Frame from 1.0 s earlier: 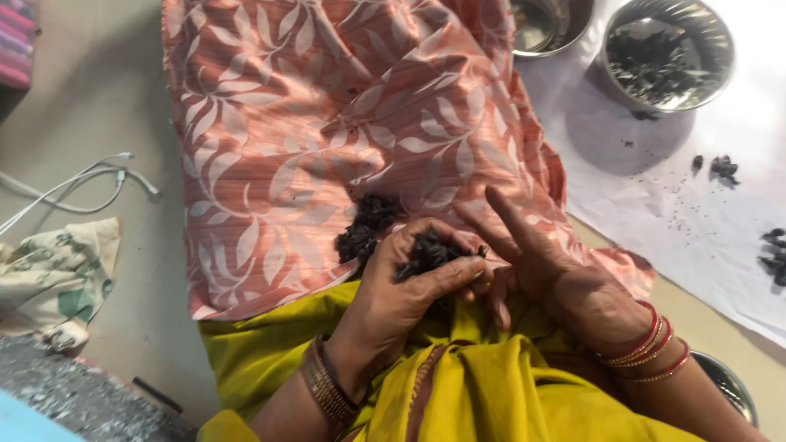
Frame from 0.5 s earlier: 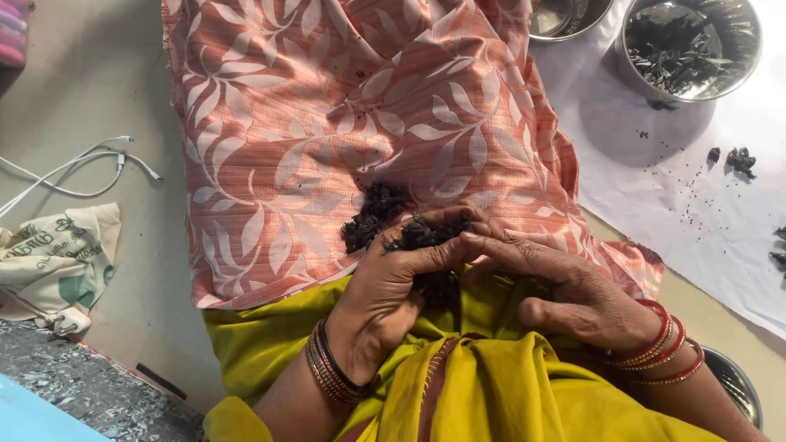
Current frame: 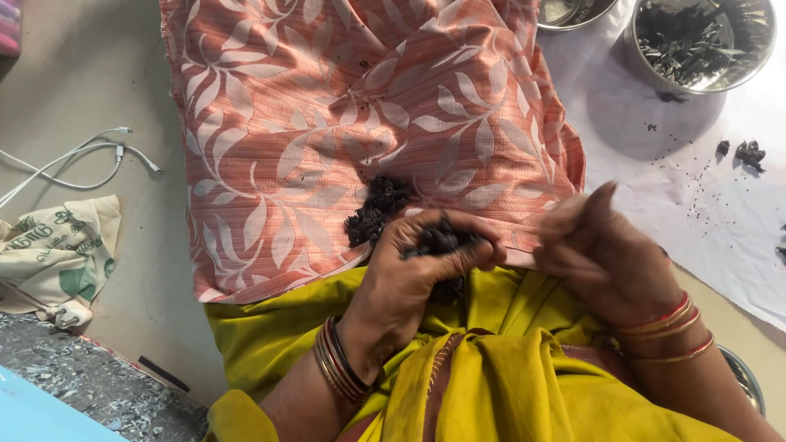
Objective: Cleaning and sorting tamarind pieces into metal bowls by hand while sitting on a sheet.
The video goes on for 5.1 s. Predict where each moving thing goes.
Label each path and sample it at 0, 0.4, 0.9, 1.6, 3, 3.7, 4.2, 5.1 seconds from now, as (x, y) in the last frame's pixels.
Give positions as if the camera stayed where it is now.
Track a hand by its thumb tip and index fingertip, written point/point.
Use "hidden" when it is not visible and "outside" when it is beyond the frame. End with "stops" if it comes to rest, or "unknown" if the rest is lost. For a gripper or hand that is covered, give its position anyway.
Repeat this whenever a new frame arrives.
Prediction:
handful of dark tamarind pieces: (436, 239) (452, 258) (422, 232) (423, 229) (441, 237) (431, 228) (408, 234) (418, 247)
left hand: (488, 248)/(493, 237) (508, 279)/(516, 259) (479, 239)/(468, 225) (478, 236)/(472, 225) (498, 257)/(480, 238) (483, 240)/(478, 215) (457, 237)/(450, 226) (459, 269)/(459, 262)
right hand: (607, 188)/(537, 212) (710, 165)/(696, 210) (676, 312)/(641, 317) (576, 345)/(484, 226) (691, 197)/(553, 195) (562, 322)/(501, 234) (675, 169)/(661, 196) (779, 222)/(741, 226)

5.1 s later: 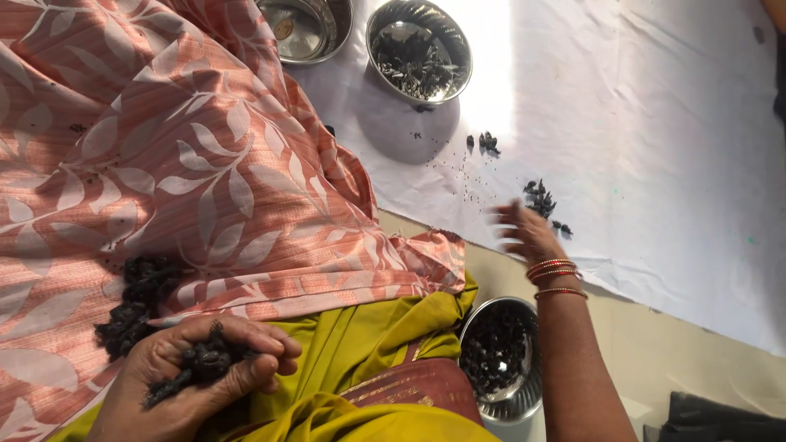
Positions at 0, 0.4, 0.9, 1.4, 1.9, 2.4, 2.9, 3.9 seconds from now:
handful of dark tamarind pieces: (204, 360) (197, 343) (220, 330) (260, 331) (205, 330) (206, 314) (210, 324) (202, 316)
small dark tamarind piece: (558, 226) (553, 234) (400, 224) hidden hidden hidden hidden hidden
left hand: (263, 363)/(263, 354) (255, 355)/(252, 340) (277, 328)/(280, 326) (312, 343)/(312, 326) (266, 330)/(270, 310) (268, 298)/(267, 289) (275, 315)/(278, 297) (250, 301)/(251, 289)
right hand: (519, 206)/(500, 213) (554, 240)/(560, 237) (427, 221)/(416, 214) (335, 316)/(312, 298) (339, 304)/(325, 309) (310, 278)/(325, 272) (310, 273)/(320, 270) (302, 313)/(311, 316)

